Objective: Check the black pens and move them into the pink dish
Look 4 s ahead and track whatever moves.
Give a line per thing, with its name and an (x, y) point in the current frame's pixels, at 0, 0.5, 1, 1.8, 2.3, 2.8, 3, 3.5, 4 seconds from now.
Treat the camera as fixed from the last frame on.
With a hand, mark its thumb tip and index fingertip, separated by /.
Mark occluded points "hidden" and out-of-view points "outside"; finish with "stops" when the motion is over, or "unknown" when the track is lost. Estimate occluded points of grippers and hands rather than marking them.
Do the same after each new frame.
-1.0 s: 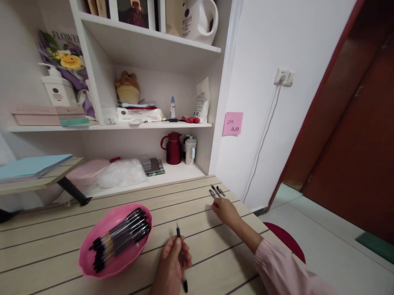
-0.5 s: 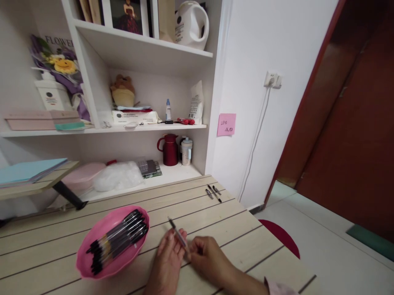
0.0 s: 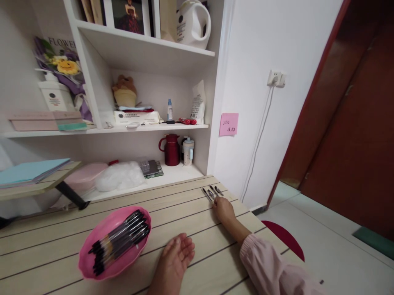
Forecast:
left hand: (179, 239)/(184, 236) (181, 240)/(184, 237) (182, 241)/(184, 238) (183, 242)/(184, 237) (184, 244)/(185, 239) (184, 243)/(186, 238) (184, 242)/(186, 238) (187, 243)/(188, 239) (120, 238)/(121, 243)
right hand: (215, 205)/(215, 206) (215, 203)/(215, 204) (215, 203)/(216, 203) (216, 204)/(216, 202) (215, 206)/(219, 205) (215, 204)/(216, 203) (216, 204)/(217, 202) (216, 211)/(217, 210) outside

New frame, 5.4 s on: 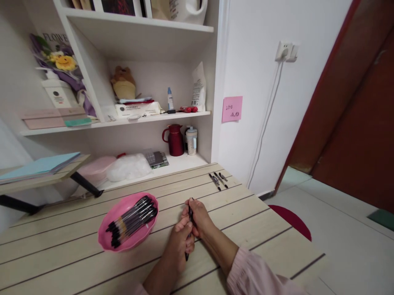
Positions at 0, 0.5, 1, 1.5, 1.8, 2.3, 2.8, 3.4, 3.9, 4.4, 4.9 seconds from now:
black pen: (188, 232) (188, 234) (185, 236) (185, 235) (185, 235) (185, 235) (180, 232) (176, 230) stops
clear and black pen cap: (191, 205) (197, 201) (194, 202) (198, 202) (198, 202) (206, 198) (197, 207) (186, 219) (206, 186) (208, 181) (209, 181)
left hand: (196, 223)/(193, 223) (193, 224)/(193, 223) (190, 222)/(191, 224) (189, 222)/(191, 223) (190, 222)/(191, 223) (190, 222)/(193, 221) (188, 218)/(186, 223) (182, 217)/(182, 221) (182, 216)/(183, 213) stops
right hand: (189, 197)/(185, 204) (193, 197)/(193, 199) (187, 202)/(186, 207) (186, 204)/(188, 208) (187, 204)/(188, 207) (196, 195)/(195, 196) (186, 222)/(187, 221) (193, 221)/(191, 222) (212, 190)/(212, 191) (212, 185)/(212, 184) (218, 187)/(216, 186)

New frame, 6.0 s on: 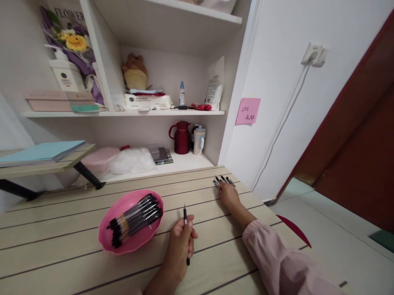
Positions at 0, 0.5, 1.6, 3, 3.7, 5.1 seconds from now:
black pen: (187, 234) (188, 233) (218, 188) stops
right hand: (222, 190)/(220, 191) (220, 201)/(220, 206) (227, 200)/(226, 201) (226, 199)/(227, 200) (226, 190)/(224, 192) (217, 232)/(214, 236)

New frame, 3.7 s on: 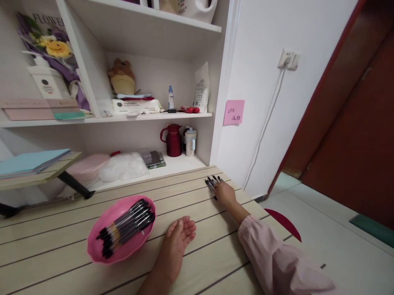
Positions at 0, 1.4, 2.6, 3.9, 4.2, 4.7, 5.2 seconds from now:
black pen: hidden hidden (186, 229) (187, 252) (185, 253) (183, 256) (182, 257)
left hand: (181, 222)/(188, 220) (184, 223)/(183, 216) (189, 236)/(187, 239) (194, 242)/(194, 238) (192, 242)/(192, 236) (186, 235)/(190, 240) (187, 234)/(190, 238)
right hand: (217, 190)/(215, 191) (208, 232)/(206, 236) (186, 215)/(185, 225) (204, 203)/(199, 206) (194, 209)/(195, 218) (189, 215)/(187, 222) (188, 219)/(189, 222)

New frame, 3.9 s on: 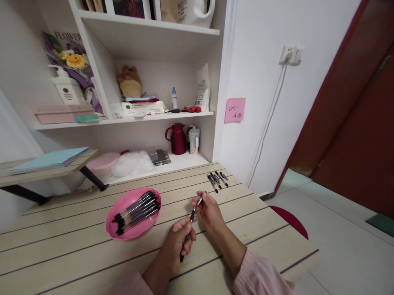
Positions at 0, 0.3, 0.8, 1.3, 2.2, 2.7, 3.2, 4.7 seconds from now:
black pen: (188, 232) (187, 233) (185, 235) (184, 236) (184, 235) (181, 233) stops
left hand: (194, 224)/(195, 222) (193, 224)/(194, 220) (188, 218)/(192, 224) (189, 218)/(191, 222) (189, 220)/(192, 224) (190, 219)/(187, 222) (191, 220)/(189, 218) (187, 219)/(188, 217)
right hand: (204, 192)/(200, 195) (195, 198)/(196, 205) (190, 202)/(189, 208) (189, 205)/(191, 209) (193, 202)/(190, 204) (188, 207)/(187, 209) (188, 205)/(189, 206) unknown

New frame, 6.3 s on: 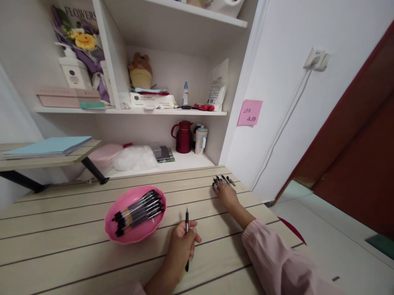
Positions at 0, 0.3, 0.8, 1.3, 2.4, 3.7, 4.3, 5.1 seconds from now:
black pen: (187, 240) (187, 240) (187, 239) (187, 240) (187, 239) (211, 193) (213, 186) (214, 187)
left hand: (196, 228)/(195, 225) (197, 228)/(196, 225) (196, 228)/(196, 225) (197, 227)/(197, 225) (196, 227)/(196, 225) (184, 215)/(191, 212) (189, 217)/(193, 215) (189, 218)/(193, 215)
right hand: (220, 192)/(219, 190) (220, 191)/(221, 193) (216, 190)/(219, 189) (217, 190)/(220, 189) (228, 198)/(228, 199) (222, 206)/(219, 207) (221, 196)/(220, 195) (223, 193)/(222, 194)

